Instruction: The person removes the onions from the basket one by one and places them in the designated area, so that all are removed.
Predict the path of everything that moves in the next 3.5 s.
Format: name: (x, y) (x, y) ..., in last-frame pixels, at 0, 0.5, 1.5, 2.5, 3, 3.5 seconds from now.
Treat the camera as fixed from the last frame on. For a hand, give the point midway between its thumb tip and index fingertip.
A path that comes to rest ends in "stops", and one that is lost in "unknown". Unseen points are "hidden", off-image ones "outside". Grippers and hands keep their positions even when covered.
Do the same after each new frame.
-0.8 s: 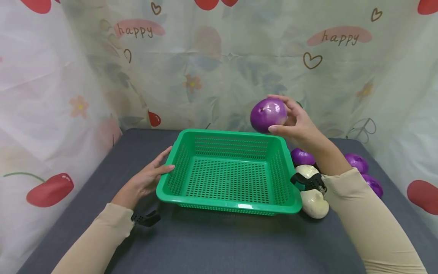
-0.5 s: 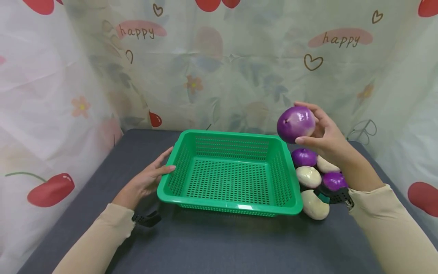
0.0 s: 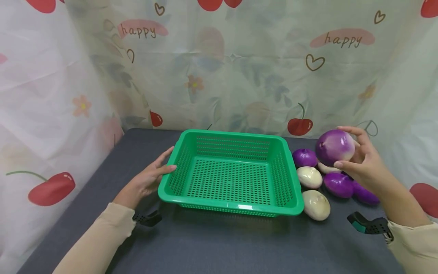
purple and white onion: (335, 148) (360, 178) (353, 210) (347, 211) stops
right hand: (331, 145) (350, 177) (346, 207) (340, 206) stops

